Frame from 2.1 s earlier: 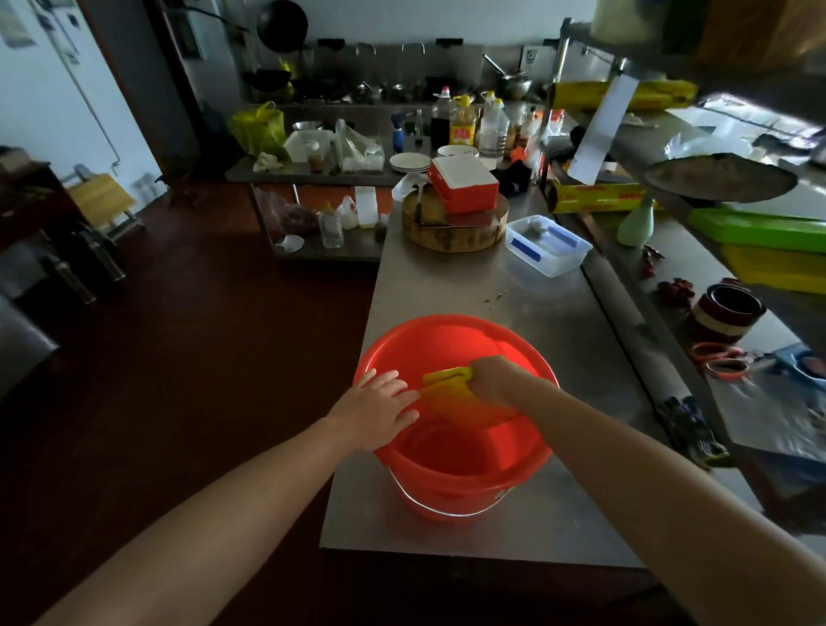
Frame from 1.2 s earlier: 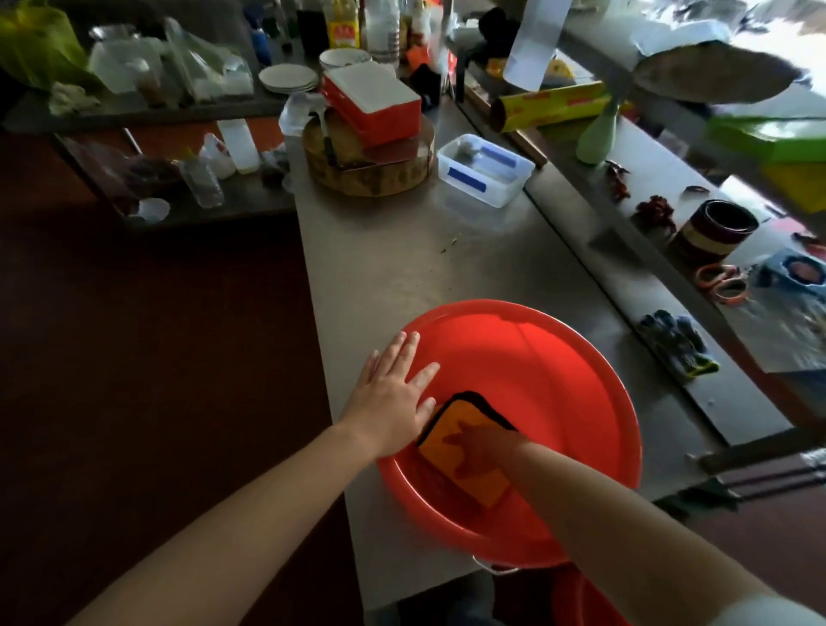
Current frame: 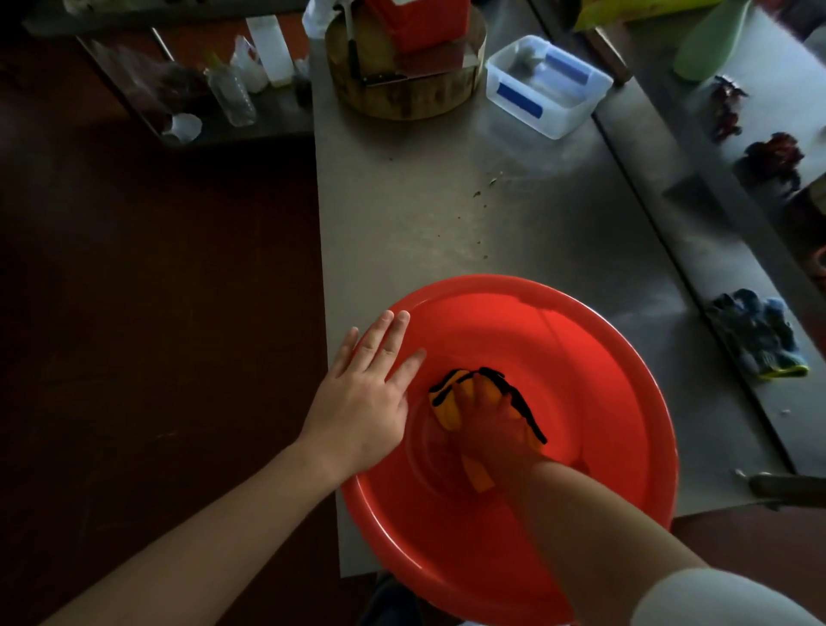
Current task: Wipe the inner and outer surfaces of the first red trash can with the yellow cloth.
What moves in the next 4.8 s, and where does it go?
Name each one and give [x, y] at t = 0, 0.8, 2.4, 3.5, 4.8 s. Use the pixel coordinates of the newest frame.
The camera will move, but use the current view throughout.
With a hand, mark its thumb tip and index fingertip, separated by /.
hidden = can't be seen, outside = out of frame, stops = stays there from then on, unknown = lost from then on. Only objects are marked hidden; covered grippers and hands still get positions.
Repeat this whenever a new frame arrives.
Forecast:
yellow cloth with black trim: [484, 423] [489, 434] hidden [481, 450] [470, 423]
left hand: [400, 387]/[417, 342] [402, 384]/[421, 345] [403, 385]/[419, 359] [401, 387]/[414, 362] [409, 388]/[423, 363]
right hand: [452, 431]/[455, 388] [464, 441]/[465, 403] unknown

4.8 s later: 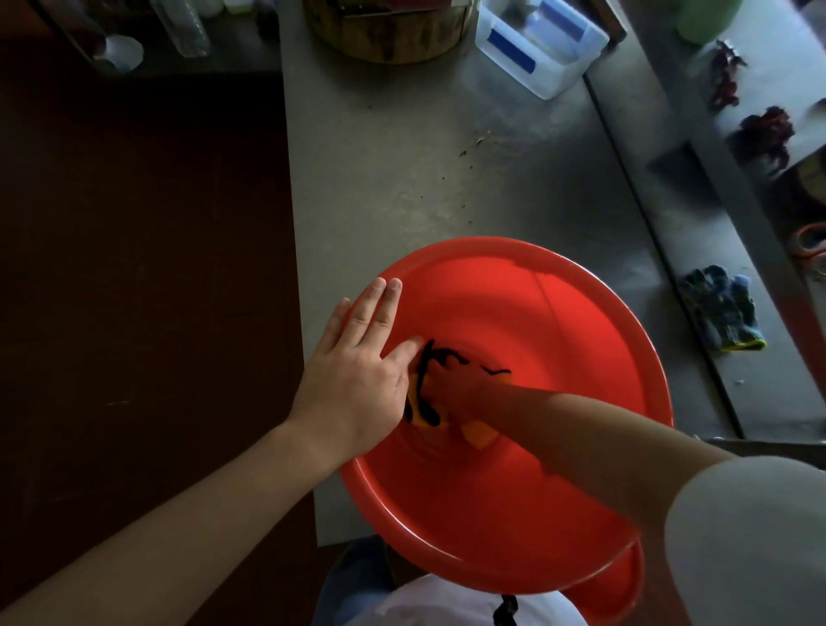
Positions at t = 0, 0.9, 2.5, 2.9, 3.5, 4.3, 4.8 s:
yellow cloth with black trim: [452, 394] [462, 425] hidden [427, 423] [457, 394] [489, 408] [465, 414]
right hand: [442, 419]/[430, 398] [464, 449]/[445, 427] unknown

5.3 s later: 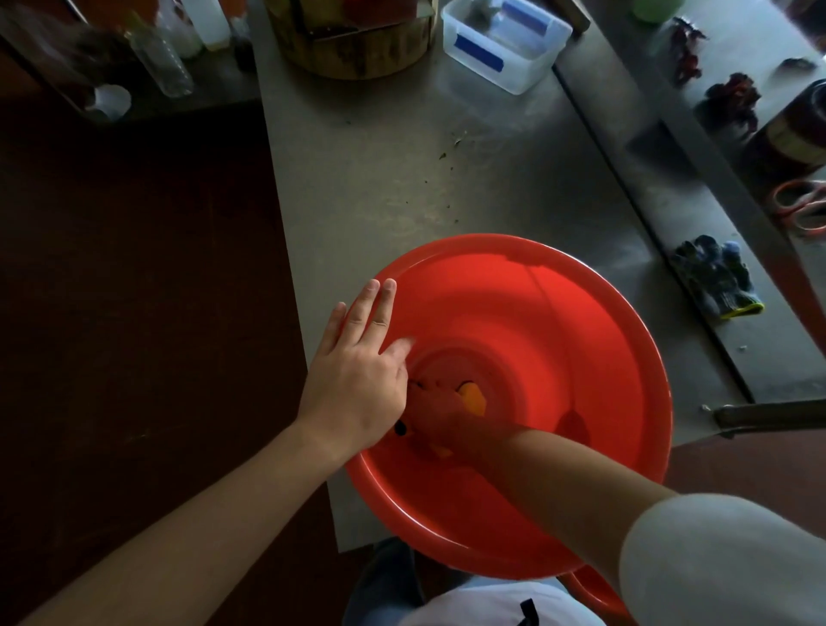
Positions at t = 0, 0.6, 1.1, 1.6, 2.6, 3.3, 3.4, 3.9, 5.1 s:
red plastic bucket with wire handle: [505, 405] [501, 406] [501, 416] [533, 474] [504, 530] [558, 602] [549, 596] [508, 567] [500, 534]
yellow cloth with black trim: [445, 416] [491, 371] [524, 357] [664, 383] [655, 563] [614, 556] [598, 541] [566, 528] [538, 533]
left hand: [400, 356]/[407, 337] [397, 350]/[407, 331] [413, 359]/[432, 337] [597, 553]/[570, 484] [515, 609]/[515, 563] [480, 504]/[470, 455] [479, 507]/[456, 432] [435, 562]/[433, 462] [363, 460]/[392, 390]
right hand: [407, 413]/[407, 395] [488, 364]/[479, 354] [520, 344]/[517, 332] [673, 383]/[648, 325] [652, 579]/[634, 512] [604, 572]/[594, 502] [581, 557]/[571, 488] [566, 551]/[549, 487] [521, 541]/[514, 477]

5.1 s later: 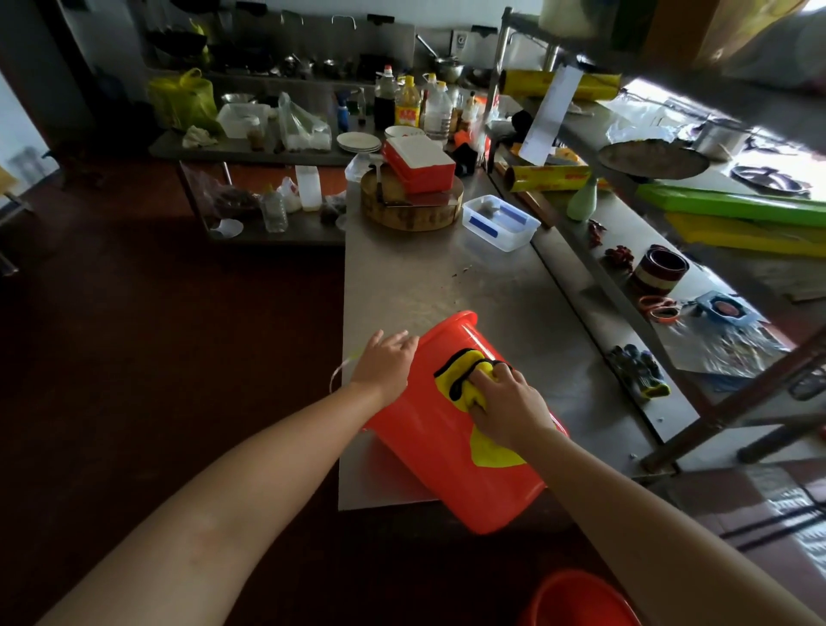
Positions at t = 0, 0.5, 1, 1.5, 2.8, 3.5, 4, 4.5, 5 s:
red plastic bucket with wire handle: [461, 423] [482, 433] [480, 430] [477, 428] [487, 428] [490, 429] [496, 429] [495, 431] [503, 424]
yellow cloth with black trim: [480, 405] [481, 396] [466, 407] [505, 396] [527, 408] [507, 419] [505, 424] [537, 444] [483, 456]
left hand: [392, 359]/[413, 328] [421, 350]/[451, 330] [418, 353]/[455, 334] [413, 359]/[454, 333] [448, 360]/[445, 368] [438, 361]/[446, 347] [434, 366]/[461, 335] [416, 374]/[453, 338] [420, 362]/[468, 334]
right hand: [470, 405]/[470, 375] [459, 397]/[460, 360] [437, 422]/[426, 386] [470, 393]/[472, 360] [493, 396]/[507, 364] [477, 420]/[484, 383] [468, 433]/[473, 393] [508, 439]/[517, 404] [449, 484]/[447, 440]

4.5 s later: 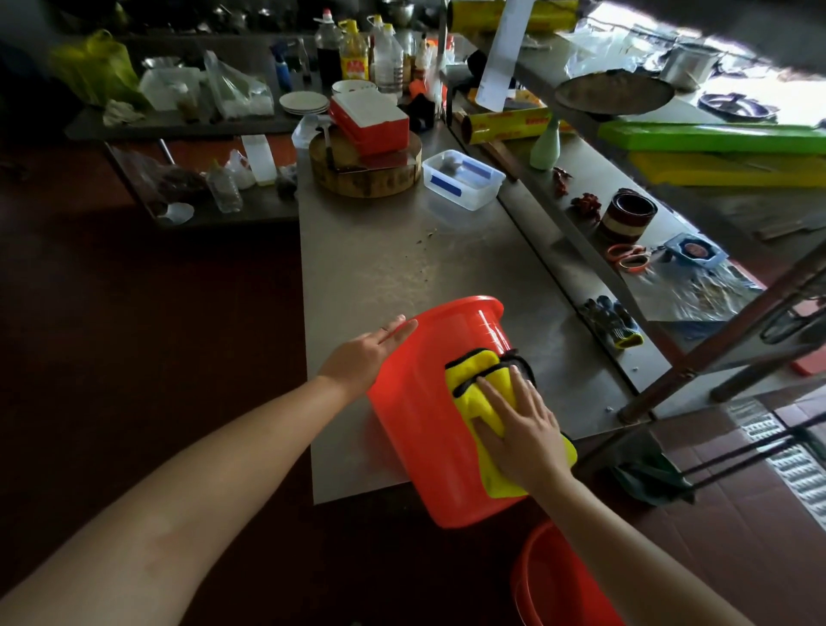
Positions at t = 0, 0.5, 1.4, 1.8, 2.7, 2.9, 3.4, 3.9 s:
red plastic bucket with wire handle: [462, 410] [470, 402] [449, 388] [447, 385] [432, 384] [437, 384] stops
yellow cloth with black trim: [505, 421] [451, 438] [466, 448] [427, 369] [427, 357] [434, 378] [458, 408] [463, 402]
left hand: [373, 359]/[408, 317] [376, 347]/[424, 311] [382, 313]/[425, 284] [373, 312]/[420, 286] [388, 312]/[408, 287] [363, 313]/[405, 286] [394, 303]/[416, 295] [385, 316]/[406, 300]
right hand: [474, 420]/[482, 381] [417, 471]/[413, 426] [446, 495]/[427, 447] [400, 393]/[389, 361] [396, 368]/[400, 339] [406, 395]/[409, 360] [428, 414]/[435, 376] [437, 406]/[447, 372]

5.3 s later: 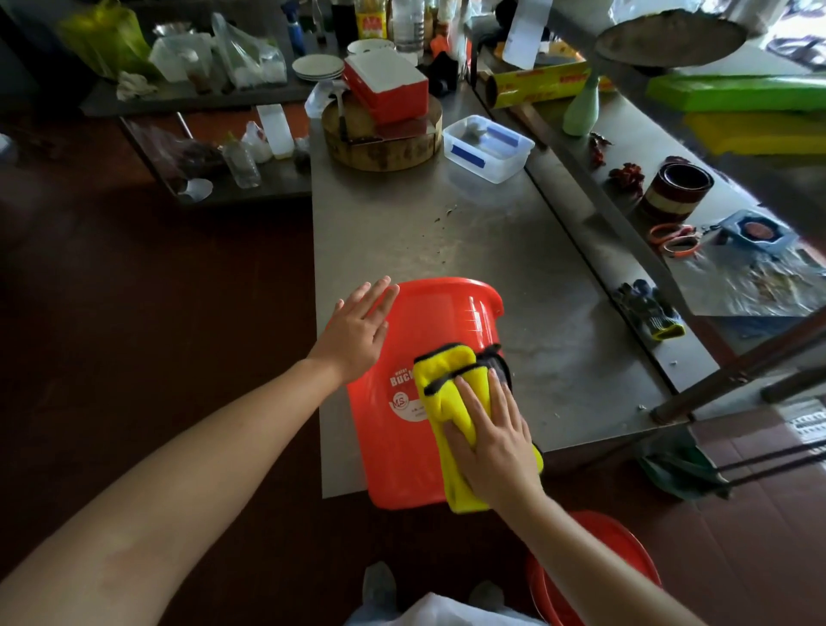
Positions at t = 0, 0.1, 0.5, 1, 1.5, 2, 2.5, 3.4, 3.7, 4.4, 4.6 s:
red plastic bucket with wire handle: [432, 391] [429, 391] [402, 396] [401, 399] [416, 407] [455, 391] [442, 386] [449, 389] [454, 389] stops
yellow cloth with black trim: [474, 423] [471, 450] [414, 367] [425, 410] [439, 411] [457, 367] [467, 352] [454, 365] [509, 360] [475, 376] [507, 376]
left hand: [383, 323]/[390, 286] [375, 326]/[381, 288] [323, 340]/[326, 307] [348, 302]/[342, 289] [426, 281]/[424, 282] [406, 292]/[417, 284] [365, 307]/[391, 277] [370, 309]/[396, 279] [393, 309]/[405, 279] [404, 331]/[399, 287] [414, 369]/[406, 286]
right hand: [450, 428]/[461, 383] [449, 455]/[459, 407] [380, 361]/[397, 320] [391, 411]/[404, 363] [406, 407]/[420, 362] [413, 367]/[427, 327] [440, 347]/[453, 308] [426, 367]/[436, 327] [497, 344]/[511, 317] [450, 378]/[462, 340] [490, 366]/[506, 332]

